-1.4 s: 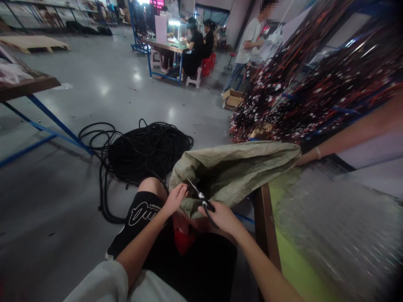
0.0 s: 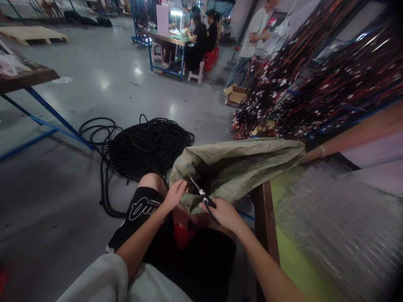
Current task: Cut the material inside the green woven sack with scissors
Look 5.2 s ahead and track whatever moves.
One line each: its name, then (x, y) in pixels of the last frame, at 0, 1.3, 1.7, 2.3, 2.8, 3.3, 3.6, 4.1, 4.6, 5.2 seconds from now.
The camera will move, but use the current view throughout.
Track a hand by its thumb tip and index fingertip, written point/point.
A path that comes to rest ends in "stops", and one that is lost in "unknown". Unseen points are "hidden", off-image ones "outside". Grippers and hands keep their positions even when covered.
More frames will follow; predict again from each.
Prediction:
left hand: (187, 183)/(188, 190) (191, 187)/(189, 186) (189, 185)/(190, 185) (191, 187)/(191, 185) (192, 187)/(189, 186) (191, 191)/(191, 187) (191, 192)/(192, 187) (192, 191)/(192, 190) (192, 191)/(191, 187) (185, 184)/(187, 195)

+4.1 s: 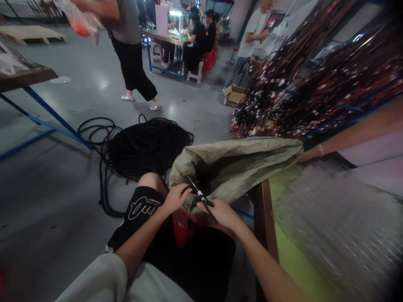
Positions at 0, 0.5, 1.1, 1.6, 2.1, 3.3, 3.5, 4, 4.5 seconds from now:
left hand: (191, 190)/(191, 190) (191, 191)/(190, 186) (184, 184)/(186, 194) (188, 186)/(190, 191) (188, 190)/(189, 185) (187, 187)/(189, 192) (185, 188)/(184, 196) (186, 186)/(184, 196) (188, 189)/(185, 187)

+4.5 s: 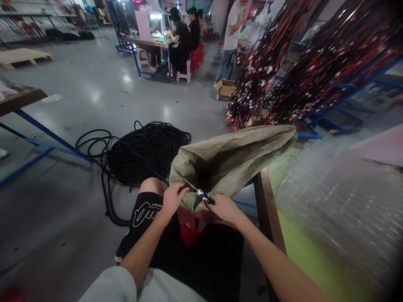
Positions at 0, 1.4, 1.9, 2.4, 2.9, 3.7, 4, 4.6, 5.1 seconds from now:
left hand: (188, 189)/(186, 187) (185, 183)/(189, 192) (192, 193)/(191, 189) (190, 190)/(189, 187) (185, 185)/(190, 191) (188, 187)/(189, 186) (188, 186)/(190, 190) (186, 184)/(189, 191) (187, 187)/(190, 195)

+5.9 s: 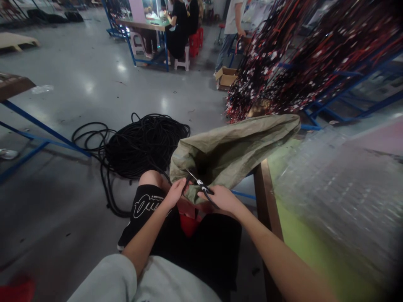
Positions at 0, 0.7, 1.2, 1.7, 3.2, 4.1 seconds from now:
black-handled scissors: (200, 182) (202, 180) (205, 177) stops
black cord: (188, 180) (191, 180) (194, 174) (195, 173) (189, 175) (184, 173)
left hand: (186, 178)/(191, 185) (193, 183)/(191, 178) (194, 176)/(193, 171) (195, 174)/(194, 171) (193, 176)/(192, 174) (187, 174)/(188, 172)
right hand: (199, 193)/(208, 199) (199, 191)/(206, 195) (204, 186)/(211, 194) (206, 185)/(215, 192) (204, 187)/(212, 194) (205, 186)/(212, 191)

